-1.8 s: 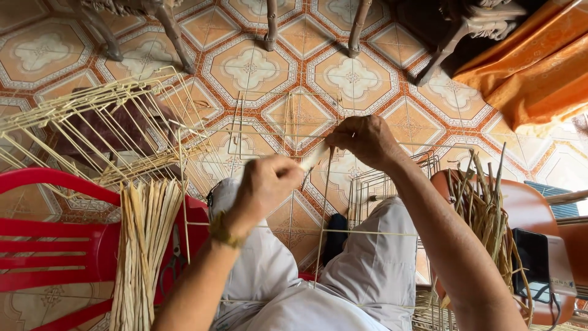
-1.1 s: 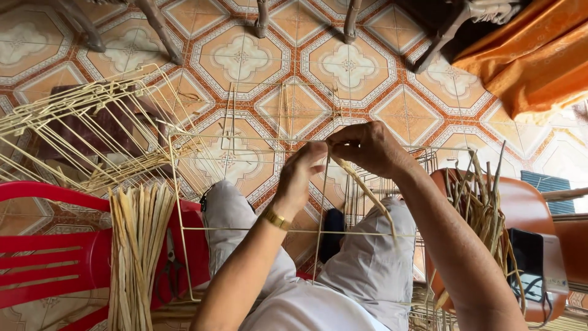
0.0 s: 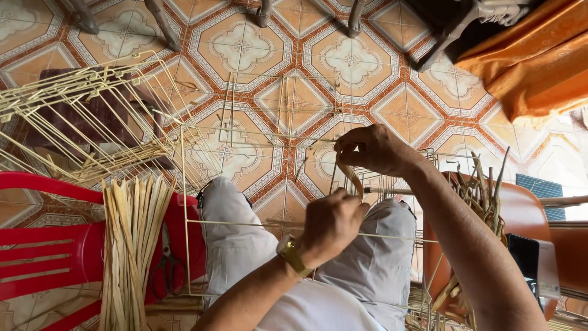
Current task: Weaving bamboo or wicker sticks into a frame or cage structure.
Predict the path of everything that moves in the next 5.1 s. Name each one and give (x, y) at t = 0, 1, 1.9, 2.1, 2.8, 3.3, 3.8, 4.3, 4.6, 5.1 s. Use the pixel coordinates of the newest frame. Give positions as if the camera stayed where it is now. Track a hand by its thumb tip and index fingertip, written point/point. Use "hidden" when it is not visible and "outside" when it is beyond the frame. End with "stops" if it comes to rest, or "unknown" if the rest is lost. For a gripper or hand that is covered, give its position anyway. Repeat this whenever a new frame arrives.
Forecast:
flat dried fiber strip: (353, 178) (313, 166) (326, 149) (318, 170) (333, 194) (328, 176) (314, 168) (337, 197) (348, 222) (339, 202)
left hand: (362, 206)/(355, 210) (287, 158)/(274, 177) (316, 156)/(328, 154) (309, 171)/(304, 183) (327, 191)/(324, 189) (330, 177)/(324, 190) (303, 175)/(291, 183) (341, 228)/(340, 232) (325, 191)/(324, 192) (335, 183)/(336, 189)
right hand: (340, 160)/(337, 151) (344, 146)/(336, 129) (334, 165)/(335, 155) (338, 169)/(334, 154) (335, 173)/(338, 160) (349, 173)/(354, 158) (332, 152)/(326, 165) (335, 176)/(325, 177) (339, 186)/(329, 188) (344, 185)/(337, 172)

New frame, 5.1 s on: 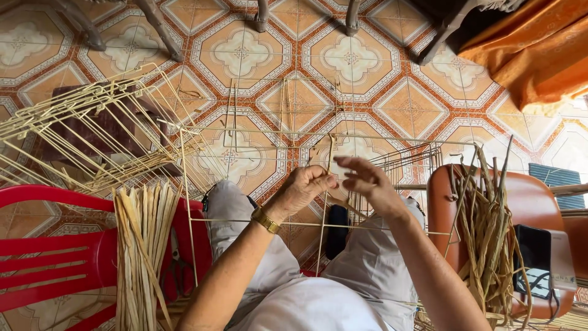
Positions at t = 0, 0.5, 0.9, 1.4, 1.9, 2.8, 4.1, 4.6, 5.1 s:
flat dried fiber strip: (338, 200) (318, 191) (330, 190) (326, 189) (327, 200) (324, 209) (335, 215) (327, 206) (327, 213)
left hand: (333, 180)/(335, 187) (311, 200)/(300, 212) (345, 215)/(340, 221) (330, 190)/(332, 196) (328, 220)/(321, 222) (321, 194)/(321, 199) (322, 197)/(324, 186) (322, 211)/(308, 214) (333, 235)/(321, 237)
right hand: (341, 182)/(335, 170) (332, 154)/(328, 167) (334, 191)/(328, 199) (326, 198)/(321, 200) (335, 192)/(324, 181) (333, 198)/(325, 192) (331, 203)/(328, 211) (338, 196)/(333, 199) (326, 216)/(329, 219)

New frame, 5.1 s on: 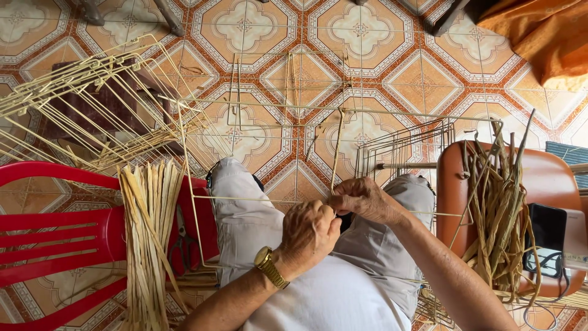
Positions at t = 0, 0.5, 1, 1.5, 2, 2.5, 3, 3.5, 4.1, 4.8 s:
cream rectangular wire frame: (332, 200) (329, 198) (329, 196) (331, 198) (325, 149) (349, 137) (353, 135) (353, 140) (362, 140) (361, 142)
flat dried fiber strip: (332, 198) (328, 205) (331, 189) (335, 178) (334, 159) (355, 156) (356, 138) (359, 138) (359, 192) (356, 152)
left hand: (337, 221)/(325, 222) (341, 241)/(329, 232) (329, 191)/(336, 188) (334, 196)/(331, 194) (327, 166)/(313, 169) (343, 182)/(339, 181) (349, 163)/(342, 157) (344, 133)/(337, 131) (360, 184)/(357, 187) (353, 150)/(349, 150)
right hand: (331, 200)/(334, 204) (331, 200)/(330, 201) (329, 194)/(336, 202) (334, 192)/(316, 174) (346, 155)/(344, 146) (367, 150)/(361, 146) (357, 148)/(374, 154) (358, 160)/(362, 154) (365, 161)/(364, 155) (361, 158)/(370, 156)

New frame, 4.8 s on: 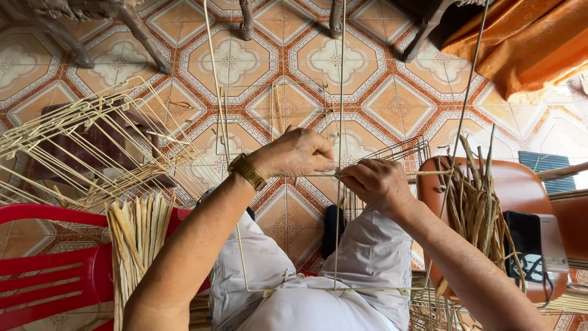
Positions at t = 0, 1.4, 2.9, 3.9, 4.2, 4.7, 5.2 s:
flat dried fiber strip: (336, 172) (323, 173) (329, 177) (335, 173) (323, 170) (329, 161) (330, 155)
left hand: (333, 170)/(330, 170) (308, 164)/(301, 156) (338, 165)/(327, 143) (324, 169)/(300, 184) (322, 163)/(319, 170) (144, 225)/(145, 223) (148, 247)/(139, 252)
right hand: (341, 177)/(350, 175) (327, 176)/(333, 169) (327, 181)/(338, 182) (326, 179)/(338, 180) (328, 181)/(328, 174) (337, 172)/(335, 167) (336, 166)/(336, 163)

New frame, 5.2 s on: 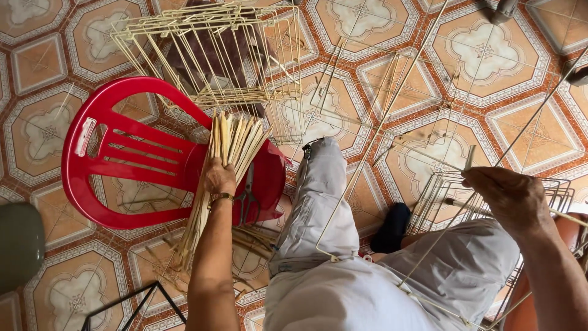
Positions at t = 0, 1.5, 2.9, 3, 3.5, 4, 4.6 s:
cream rectangular wire frame: (492, 175) (493, 169) (475, 185) (478, 182) (483, 186) (485, 182) (499, 192)
flat dried fiber strip: (469, 162) (466, 160) (451, 174) (453, 180) (454, 187) (449, 181) (458, 189)
long dried fiber strip: hidden (207, 123) (328, 143) (326, 142) (339, 146) (314, 193) (390, 248)
left hand: (229, 164)/(221, 164) (212, 123)/(210, 121) (461, 176)/(456, 156) (465, 176)/(458, 167) (445, 201)/(456, 193) (430, 191)/(424, 188) (434, 210)/(437, 211)
right hand: (471, 177)/(469, 173) (470, 177)/(468, 173) (459, 190)/(452, 186) (459, 188)/(452, 185) (461, 195)/(455, 187) (449, 188)/(467, 185) (462, 200)/(472, 192)

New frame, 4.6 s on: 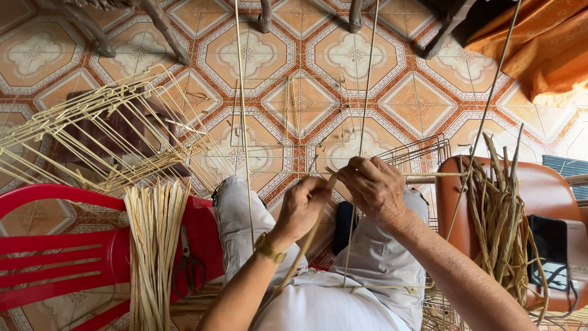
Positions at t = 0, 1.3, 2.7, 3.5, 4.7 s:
cream rectangular wire frame: (359, 161) (351, 156) (344, 162) (345, 156) (343, 163)
long dried fiber strip: (306, 244) (333, 115) (349, 244) (354, 239) (276, 109)
left hand: (334, 195)/(337, 195) (333, 164)/(330, 164) (300, 148)/(295, 151) (322, 158)/(313, 162) (305, 144)/(310, 151)
right hand: (339, 178)/(341, 169) (330, 182)/(331, 170) (314, 173)/(335, 172) (321, 168)/(327, 165) (319, 170)/(322, 166)

